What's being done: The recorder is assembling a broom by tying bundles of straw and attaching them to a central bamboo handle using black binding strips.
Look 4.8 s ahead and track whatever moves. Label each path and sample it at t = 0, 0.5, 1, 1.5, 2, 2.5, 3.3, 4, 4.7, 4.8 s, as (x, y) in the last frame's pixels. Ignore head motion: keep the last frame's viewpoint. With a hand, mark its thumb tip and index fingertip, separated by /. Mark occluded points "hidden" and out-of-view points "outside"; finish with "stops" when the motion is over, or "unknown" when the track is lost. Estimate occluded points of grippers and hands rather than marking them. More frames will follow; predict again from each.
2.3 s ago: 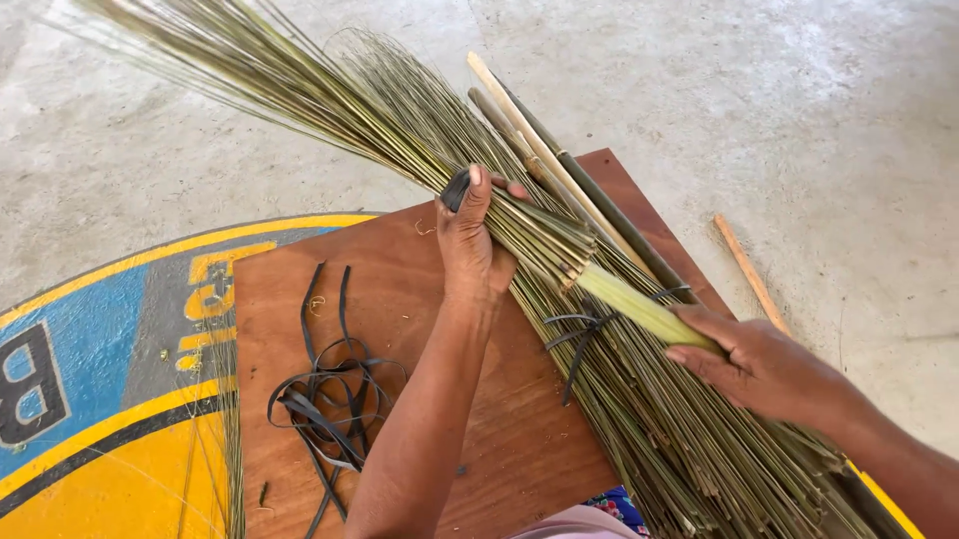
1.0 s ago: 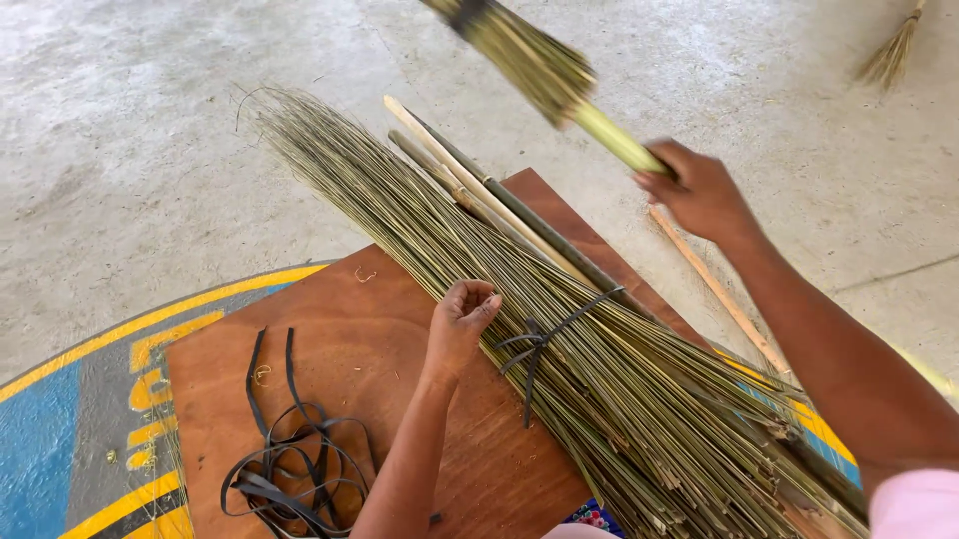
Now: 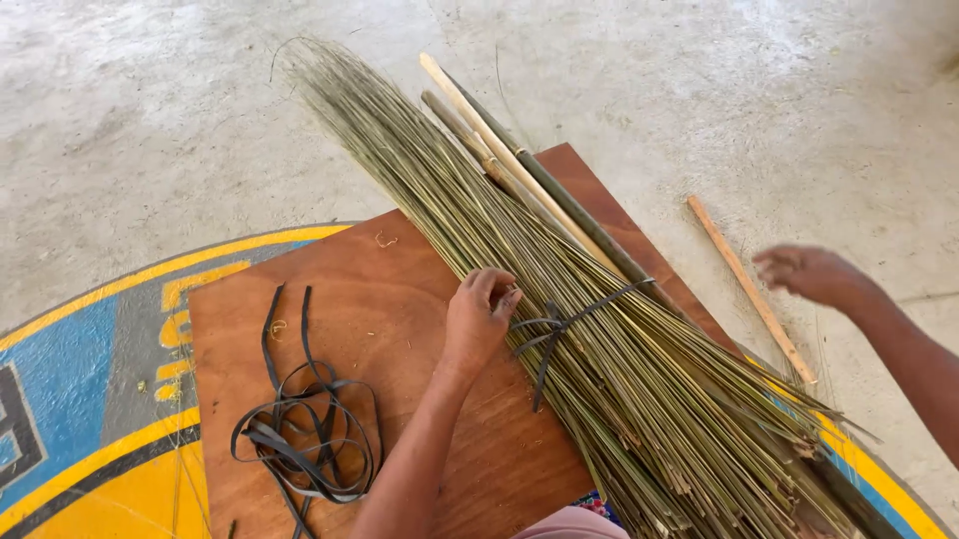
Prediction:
single black binding strip: (557, 325) (557, 325) (557, 325) (557, 325) (557, 325) (547, 305) (551, 308) (550, 309) (528, 315) (529, 307)
left hand: (520, 291)/(511, 281) (510, 294)/(500, 282) (510, 288)/(500, 278) (496, 286)/(491, 304) (479, 271)/(473, 289) (538, 295)/(542, 281) (540, 281)/(542, 275) (536, 308)/(526, 307) (506, 330)/(500, 314) (495, 324)/(491, 322)
right hand: (763, 277)/(757, 262) (593, 212)/(601, 207) (584, 208)/(594, 191) (519, 234)/(521, 221) (520, 234)/(521, 221) (517, 232)/(520, 219) (571, 317)/(558, 292) (570, 319)/(564, 301) (561, 303)/(568, 294) (566, 282)/(577, 277)

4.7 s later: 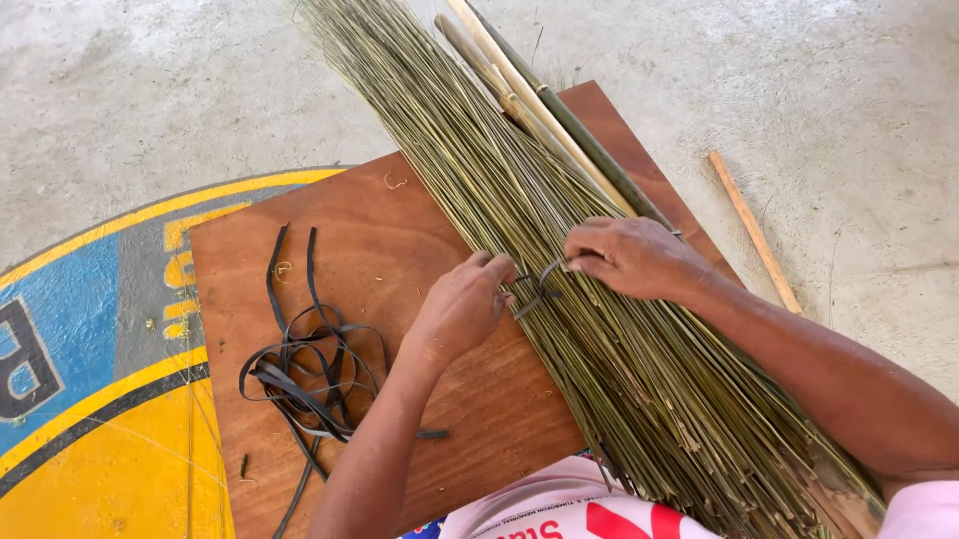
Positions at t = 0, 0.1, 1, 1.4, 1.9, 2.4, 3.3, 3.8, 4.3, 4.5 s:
single black binding strip: (539, 280) (541, 271) (650, 326) (579, 354) stops
small bunch of straw: hidden hidden hidden hidden hidden (489, 244) (358, 212) (449, 227) (459, 237) (461, 237)
left hand: (511, 295)/(505, 279) (499, 289)/(495, 287) (532, 240)/(539, 214) (511, 258)/(502, 233) (516, 244)/(505, 228) (493, 183)/(502, 188) (385, 247)/(390, 242) (483, 244)/(491, 252) (492, 253)/(498, 253) (492, 252)/(496, 252)
right hand: (570, 269)/(577, 260) (576, 248)/(588, 242) (605, 250)/(611, 253) (527, 243)/(548, 215) (532, 225)/(549, 229) (494, 274)/(520, 280) (513, 230)/(525, 212) (513, 234)/(515, 219) (515, 233)/(533, 225) (515, 232)/(535, 226)

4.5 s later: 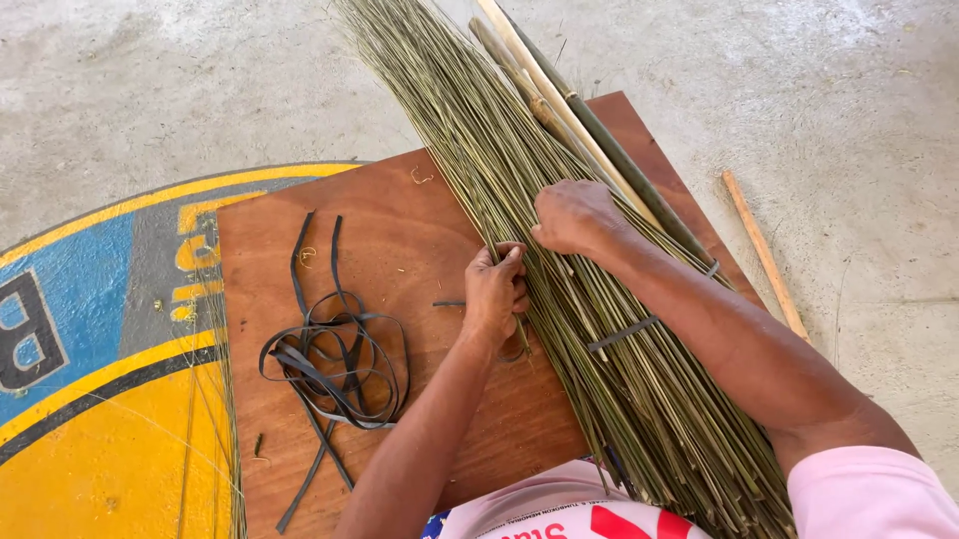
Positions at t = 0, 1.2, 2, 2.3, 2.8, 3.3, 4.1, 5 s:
small bunch of straw: (485, 232) (428, 209) outside (346, 155) (349, 224) (411, 196) (509, 226) (46, 114)
left hand: (514, 249)/(519, 249) (449, 210)/(460, 226) (137, 118)/(180, 113) (400, 197)/(400, 196) (435, 251)/(433, 246) (467, 243)/(471, 252) (556, 261)/(569, 256) (196, 111)/(212, 87)
right hand: (537, 231)/(557, 227) (525, 245)/(530, 204) (521, 237)/(515, 200) (519, 241)/(519, 201) (553, 214)/(552, 205) (545, 227)/(565, 217) (524, 225)/(531, 234) (534, 250)/(533, 238)

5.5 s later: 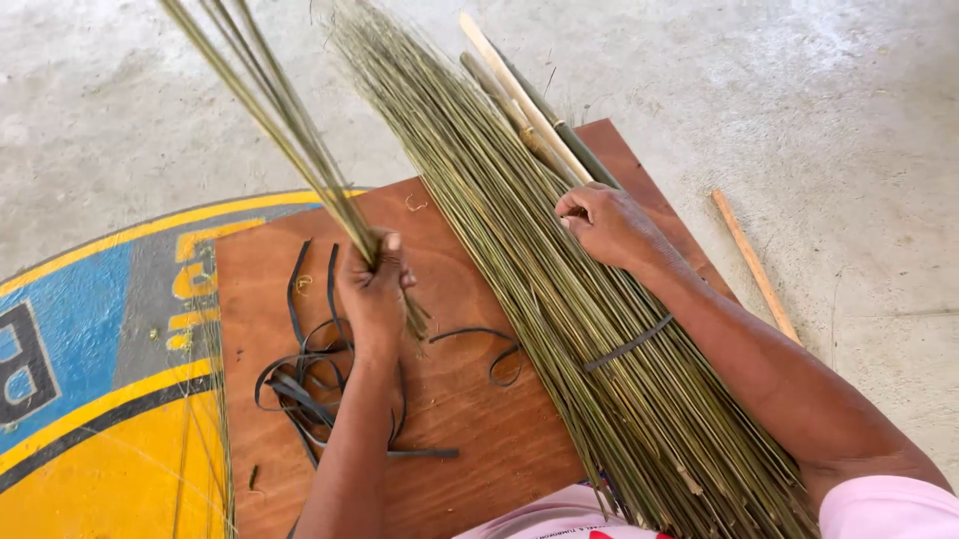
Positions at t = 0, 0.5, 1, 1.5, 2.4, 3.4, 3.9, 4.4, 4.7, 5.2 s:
small bunch of straw: (330, 187) (376, 188) (462, 211) (467, 216) (403, 139) (421, 176) (376, 186) (398, 225) (405, 234) (442, 235)
left hand: (395, 237)/(395, 242) (440, 236)/(439, 249) (514, 251)/(511, 261) (520, 264)/(532, 256) (479, 216)/(481, 197) (468, 273)/(468, 259) (455, 256)/(455, 269) (480, 280)/(483, 293) (485, 291)/(487, 302) (511, 295)/(526, 293)
right hand: (563, 219)/(564, 211) (549, 236)/(570, 222) (545, 237)/(567, 230) (541, 223)/(564, 232) (422, 40)/(364, 8) (411, 270)/(417, 277) (430, 212)/(420, 186) (506, 253)/(530, 222) (529, 238)/(540, 240) (515, 241)/(513, 234)

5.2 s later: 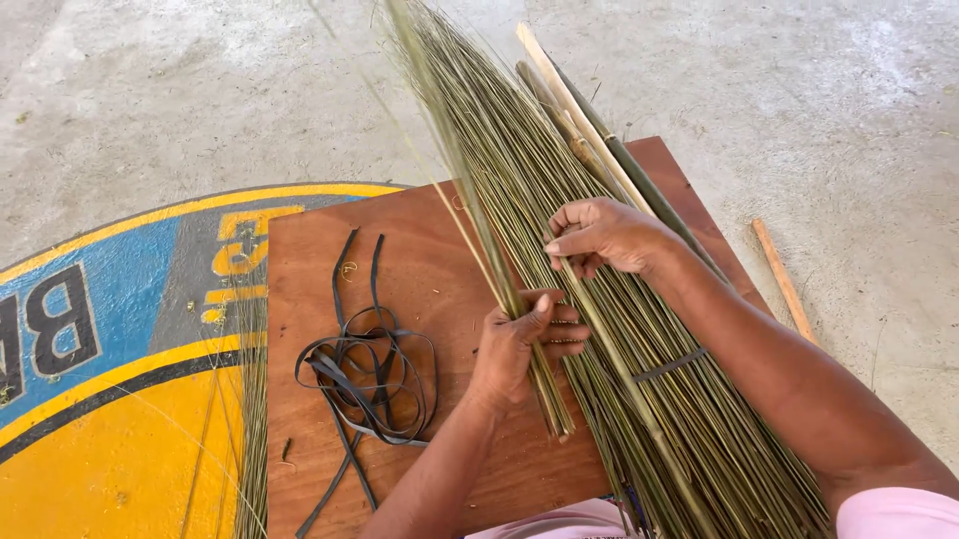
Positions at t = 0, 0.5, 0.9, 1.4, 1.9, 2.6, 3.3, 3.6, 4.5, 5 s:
small bunch of straw: (482, 232) (517, 231) (491, 103) (507, 162) (480, 178) (453, 214) (480, 218) (471, 214) (488, 197) (471, 155)
left hand: (544, 297)/(559, 296) (588, 321)/(600, 319) (534, 231)/(542, 227) (520, 276)/(518, 273) (523, 269)/(522, 269) (518, 280)/(513, 288) (531, 288)/(528, 276) (532, 284)/(531, 269) (552, 272)/(561, 242) (514, 233)/(527, 199)
right hand: (552, 244)/(550, 239) (539, 201)/(528, 186) (479, 158)/(459, 147) (468, 231)/(464, 240) (464, 245)/(465, 254) (551, 258)/(572, 243) (567, 232)/(583, 246) (563, 199)/(563, 203) (530, 78)/(532, 76) (522, 68)/(514, 77)

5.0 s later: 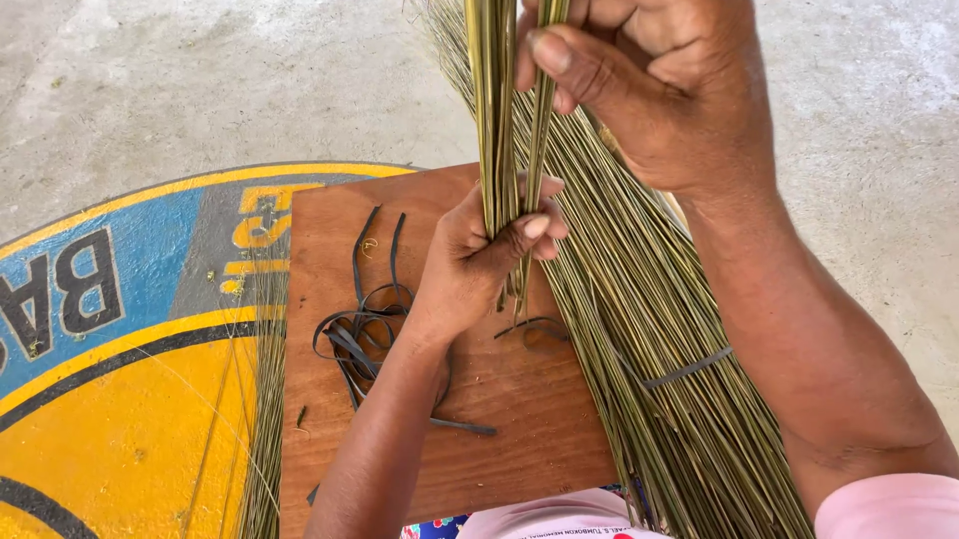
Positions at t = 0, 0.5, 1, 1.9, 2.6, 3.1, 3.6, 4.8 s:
small bunch of straw: (502, 135) (557, 152) (571, 185) (597, 186) (615, 178) (619, 190) (614, 183) (631, 188)
left hand: (539, 218)/(554, 184) (543, 275)/(545, 250) (547, 295)/(545, 289) unknown
right hand: (563, 43)/(554, 52) (521, 222)/(477, 164) (503, 251)/(507, 262) (519, 253)/(507, 262) (531, 247)/(520, 256) (530, 261)/(519, 267) (533, 241)/(520, 248) (551, 235)/(537, 240)

